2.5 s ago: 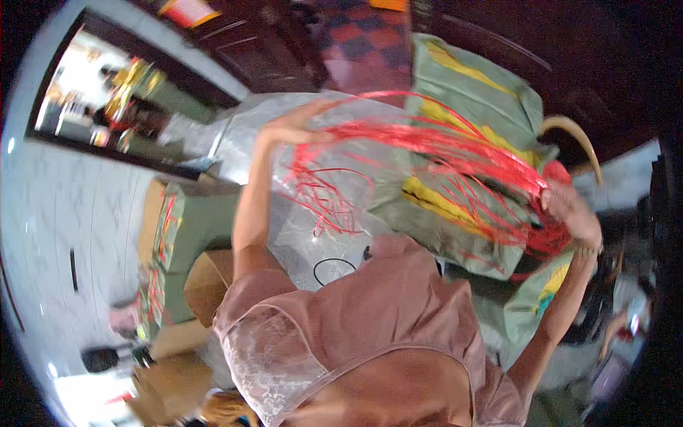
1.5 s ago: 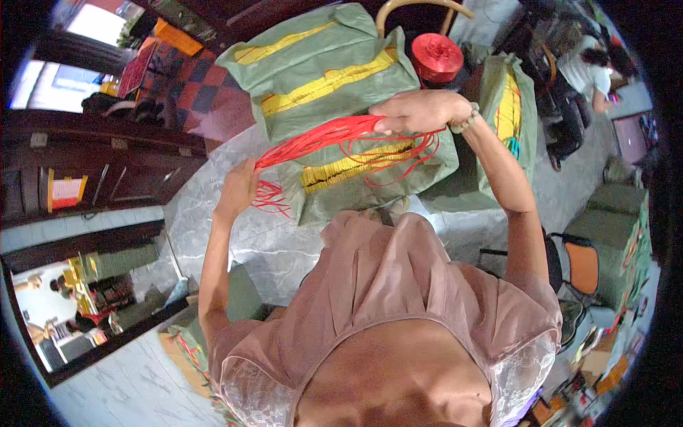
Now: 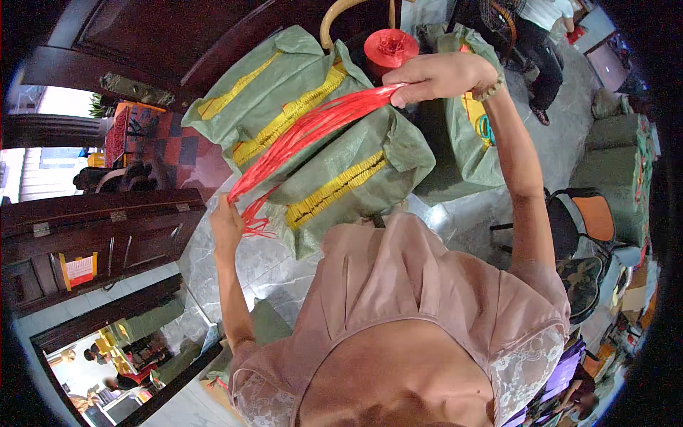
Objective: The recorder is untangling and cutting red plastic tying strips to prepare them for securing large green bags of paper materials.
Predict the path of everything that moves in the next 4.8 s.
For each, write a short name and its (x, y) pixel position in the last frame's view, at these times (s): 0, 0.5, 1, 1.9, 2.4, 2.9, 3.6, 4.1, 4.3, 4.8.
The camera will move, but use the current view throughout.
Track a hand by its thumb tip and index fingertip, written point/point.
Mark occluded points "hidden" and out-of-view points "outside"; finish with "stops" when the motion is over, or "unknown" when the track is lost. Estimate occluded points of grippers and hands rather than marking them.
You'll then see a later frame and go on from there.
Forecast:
bundle of red plastic strips: (309, 126) (353, 148) (370, 133) (329, 149) (214, 168) (172, 195) (259, 155) (263, 198) (262, 194) (238, 162)
left hand: (230, 203)/(233, 198) (356, 159)/(351, 142) (373, 143)/(374, 130) (375, 101)/(374, 95) (95, 166)/(105, 176) (84, 303)/(96, 309) (164, 343)/(165, 345) (269, 207)/(256, 184) (246, 225)/(241, 218) (180, 290)/(175, 289)
right hand: (396, 105)/(402, 106) (362, 153)/(367, 146) (377, 140)/(382, 131) (378, 66)/(367, 66) (267, 156)/(262, 196) (221, 175)/(224, 160) (328, 89)/(321, 101) (270, 212)/(282, 200) (288, 192)/(303, 182) (298, 109)/(304, 110)

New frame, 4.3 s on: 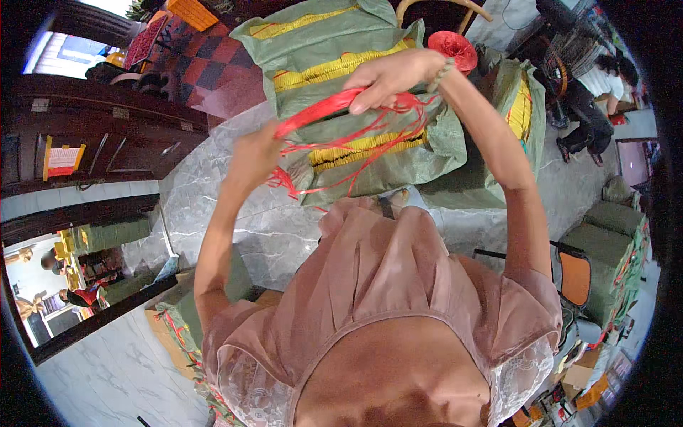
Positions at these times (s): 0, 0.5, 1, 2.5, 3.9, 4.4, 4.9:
bundle of red plastic strips: (318, 110) (296, 75) (356, 117) (398, 81) (399, 34) (277, 37) (246, 147)
left hand: (280, 139)/(277, 130) (164, 199)/(158, 197) (346, 135)/(354, 100) (400, 92)/(399, 102) outside unknown
right hand: (356, 114)/(371, 112) (403, 43)/(399, 49) (363, 128)/(370, 120) (442, 86)/(442, 82) (403, 31)/(403, 4) (346, 129)/(356, 134) (344, 118)/(363, 119)

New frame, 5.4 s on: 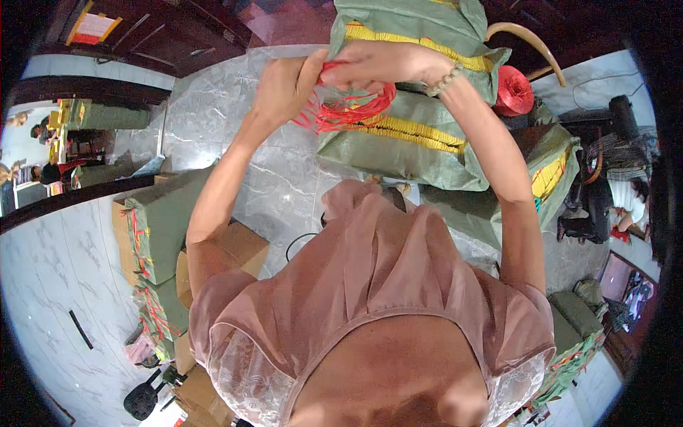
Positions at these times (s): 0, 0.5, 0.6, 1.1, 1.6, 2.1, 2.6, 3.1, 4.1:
bundle of red plastic strips: (331, 73) (350, 28) (426, 85) outside (421, 70) (404, 72) (421, 90) (445, 85) (477, 3)
left hand: (321, 61)/(311, 72) (305, 9)/(275, 20) outside (135, 45)/(135, 57) (424, 80)/(427, 50) (322, 89)/(322, 64) (375, 94)/(386, 78) (441, 103)/(448, 66) (483, 6)/(478, 10)
right hand: (330, 82)/(350, 91) (414, 45)/(415, 59) outside/(447, 11) (556, 59)/(549, 66) (424, 79)/(425, 81) (472, 97)/(476, 100) (456, 111)/(461, 112) (483, 95)/(478, 86) (553, 35)/(537, 28)

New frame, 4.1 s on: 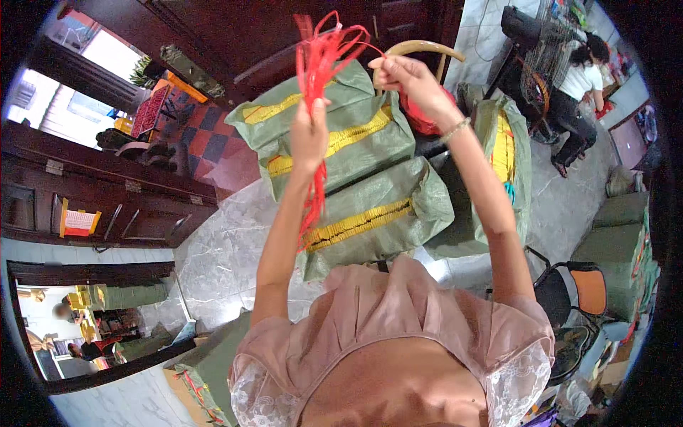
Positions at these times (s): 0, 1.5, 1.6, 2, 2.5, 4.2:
bundle of red plastic strips: (316, 101) (173, 233) (168, 236) (144, 187) (299, 169) (337, 179)
right hand: (386, 62)/(374, 68) (228, 265)/(231, 259) (237, 249)/(243, 245) (301, 90)/(309, 96) (369, 116)/(368, 115) (383, 151)/(380, 146)

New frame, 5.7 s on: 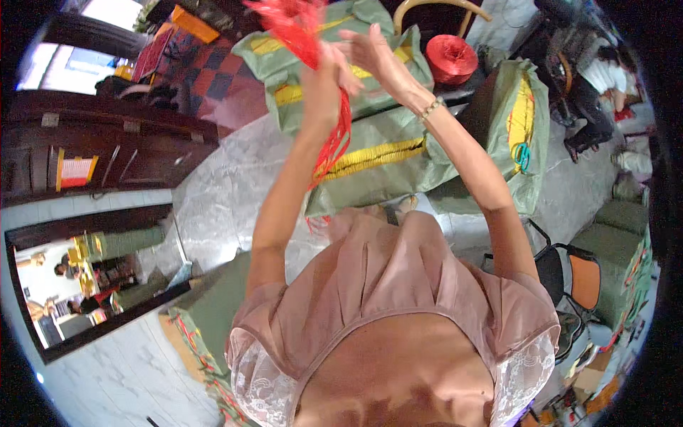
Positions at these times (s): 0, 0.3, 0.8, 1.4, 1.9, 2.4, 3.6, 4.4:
bundle of red plastic strips: (339, 117) (227, 126) (241, 142) (276, 156) (278, 109) (241, 27) (369, 120) (396, 126)
left hand: (324, 46)/(338, 67) (87, 113)/(100, 134) (103, 279)/(109, 278) (276, 174)/(263, 173) (194, 172)/(180, 174) (105, 205)/(112, 204) (308, 169)/(304, 156) (387, 138)/(382, 132)
right hand: (368, 28)/(334, 44) (270, 180)/(272, 179) (314, 116)/(332, 117) (292, 165)/(301, 152) (358, 82)/(372, 81) outside (435, 99)/(441, 94) (411, 130)/(422, 123)

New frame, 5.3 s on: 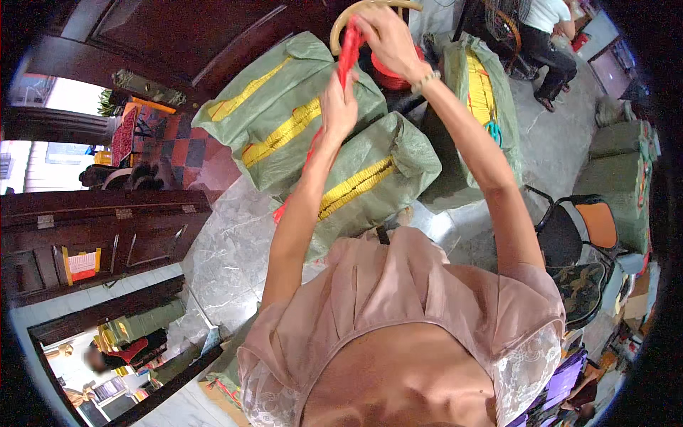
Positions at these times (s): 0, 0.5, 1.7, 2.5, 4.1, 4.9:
bundle of red plastic strips: (339, 91) (325, 113) (250, 137) (276, 173) (308, 156) (329, 160)
left hand: (351, 79)/(353, 76) (338, 73)/(343, 69) (178, 230)/(187, 228) (233, 231)/(230, 212) (289, 240)/(272, 214) (319, 203)/(309, 186)
right hand: (359, 24)/(359, 26) (332, 53)/(322, 48) (286, 69)/(294, 72) (312, 135)/(310, 126) (346, 104)/(346, 99) (373, 123)/(375, 118)

